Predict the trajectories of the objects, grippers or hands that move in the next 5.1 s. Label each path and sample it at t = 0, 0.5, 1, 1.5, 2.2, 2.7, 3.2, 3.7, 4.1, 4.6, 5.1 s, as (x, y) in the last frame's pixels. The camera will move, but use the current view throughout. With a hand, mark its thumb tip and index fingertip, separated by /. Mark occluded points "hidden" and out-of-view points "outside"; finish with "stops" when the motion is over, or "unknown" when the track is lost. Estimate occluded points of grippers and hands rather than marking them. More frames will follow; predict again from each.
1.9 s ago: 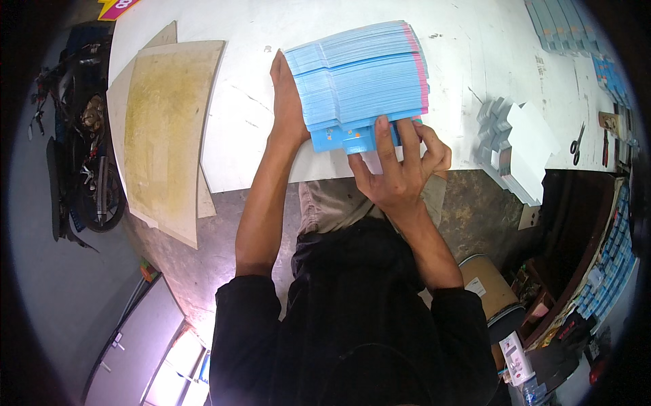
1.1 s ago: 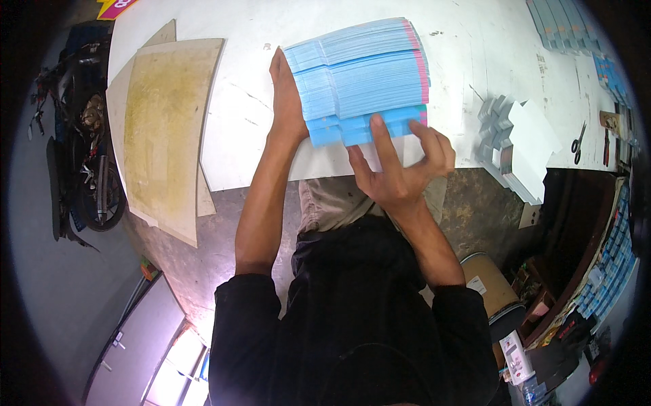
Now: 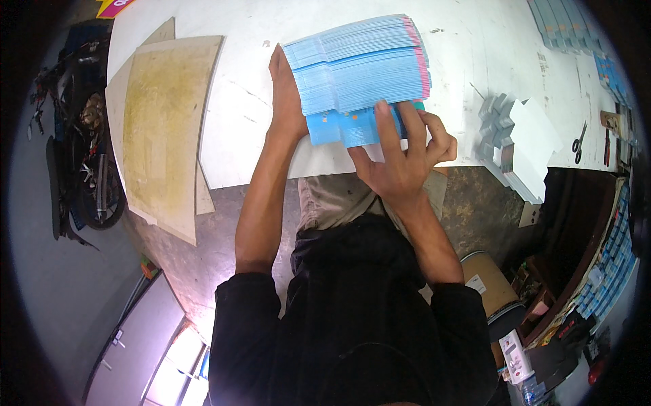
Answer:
stack of blue and white carton blanks: (358, 68) (358, 69) (358, 67) (357, 66) (359, 65) (358, 65) (357, 61) (357, 62) (353, 58) (348, 41) (342, 48)
bundle of white-backed carton blanks: hidden hidden hidden hidden hidden hidden hidden hidden hidden (559, 148) (534, 143)
left hand: (333, 77)/(327, 58) (335, 79)/(330, 59) (336, 79)/(327, 58) (340, 80)/(331, 58) (343, 83)/(332, 58) (339, 79)/(330, 59) (335, 78)/(330, 58) (334, 77)/(328, 58) (330, 74)/(311, 52) (349, 67)/(334, 55) (338, 70)/(331, 57)
right hand: (353, 138)/(378, 103) (353, 139)/(379, 106) (351, 133)/(375, 98) (353, 132)/(373, 99) (352, 137)/(372, 105) (358, 130)/(373, 96) (354, 132)/(371, 100) (358, 129)/(368, 93) (371, 116)/(362, 97) (577, 156)/(577, 139) (555, 133)/(568, 119)

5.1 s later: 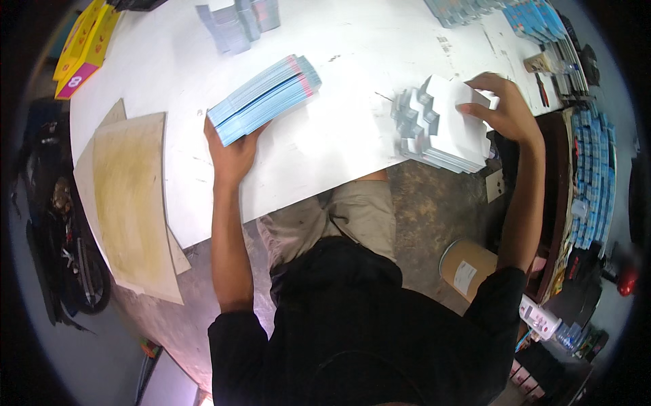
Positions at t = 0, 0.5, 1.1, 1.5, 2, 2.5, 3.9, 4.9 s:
left hand: (264, 119)/(257, 109) (265, 125)/(258, 105) (262, 127)/(255, 109) (265, 129)/(256, 108) (266, 130)/(255, 109) (263, 130)/(255, 109) (269, 132)/(257, 108) (270, 131)/(257, 108)
right hand: (468, 103)/(479, 85) (286, 153)/(282, 110) (286, 155)/(282, 113) (282, 151)/(282, 116) (280, 153)/(280, 113) (280, 153)/(283, 121) (279, 149)/(276, 110) (279, 146)/(277, 110)

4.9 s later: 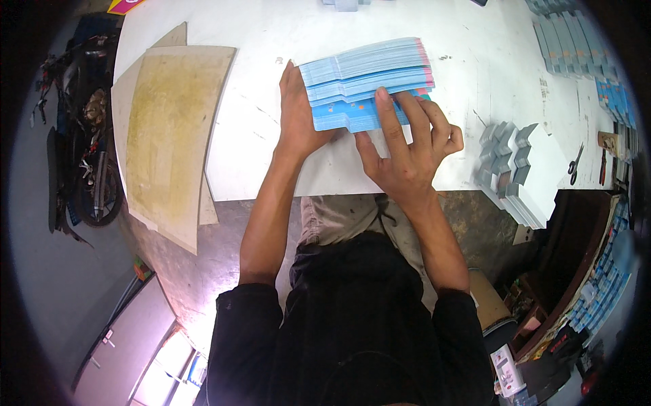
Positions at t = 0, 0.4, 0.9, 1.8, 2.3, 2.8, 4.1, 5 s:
right hand: (360, 129)/(377, 92) (358, 127)/(378, 93) (358, 129)/(374, 91) (358, 128)/(373, 89) (360, 127)/(377, 91) (360, 127)/(377, 90) (357, 121)/(378, 75) (360, 124)/(378, 79)

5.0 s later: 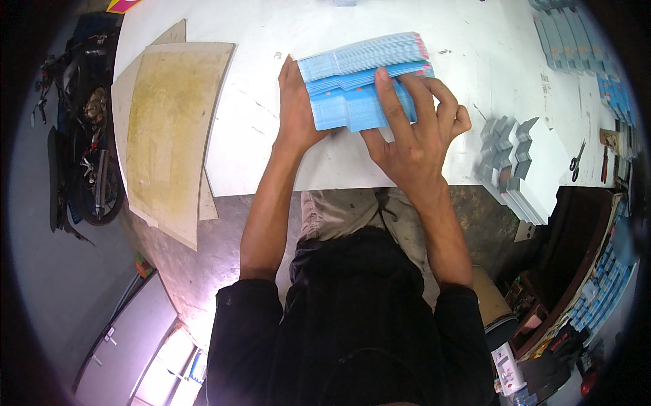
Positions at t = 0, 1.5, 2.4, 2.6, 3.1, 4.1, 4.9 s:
stack of blue and white carton blanks: (364, 67) (361, 79) (376, 84) (356, 70) (364, 82) (363, 79) (324, 85)
left hand: (348, 98)/(339, 70) (332, 94)/(333, 74) (340, 99)/(343, 81) (345, 96)/(339, 81) (340, 100)/(327, 104) (342, 95)/(335, 96) (306, 98)/(299, 110)
right hand: (358, 118)/(376, 72) (547, 209)/(536, 198) (464, 212)/(467, 216) (422, 118)/(447, 106) outside outside outside

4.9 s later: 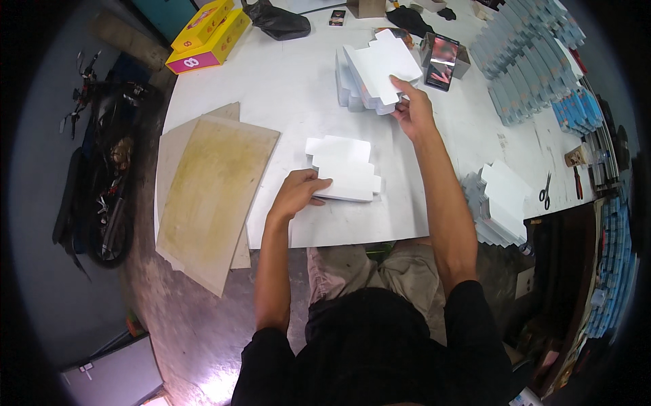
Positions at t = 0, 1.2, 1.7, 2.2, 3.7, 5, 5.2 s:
stack of blue and white carton blanks: (342, 170) (346, 171) (359, 199) (363, 191) (361, 189) (369, 173) (370, 174)
left hand: (330, 178)/(323, 188) (326, 177)/(325, 166) (354, 210)/(340, 166) (359, 205)/(338, 161) (348, 179)/(332, 156) (361, 172)/(325, 137) (358, 168)/(328, 138)
right hand: (394, 79)/(393, 81) (362, 176)/(369, 144) (391, 217)/(399, 154) (388, 216)/(398, 148) (390, 205)/(396, 149) (371, 224)/(397, 197) (369, 228)/(395, 201)

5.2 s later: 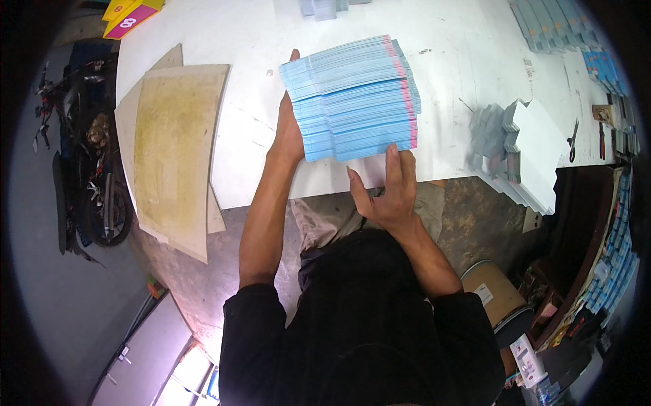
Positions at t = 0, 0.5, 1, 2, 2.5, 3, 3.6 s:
left hand: (336, 92)/(294, 57) (331, 97)/(305, 71) (333, 100)/(303, 71) unknown
right hand: (356, 171)/(386, 142) (353, 175)/(374, 148) (349, 179)/(373, 148) (349, 179)/(371, 148) (351, 176)/(374, 146) (350, 178)/(373, 148) (350, 173)/(371, 140)

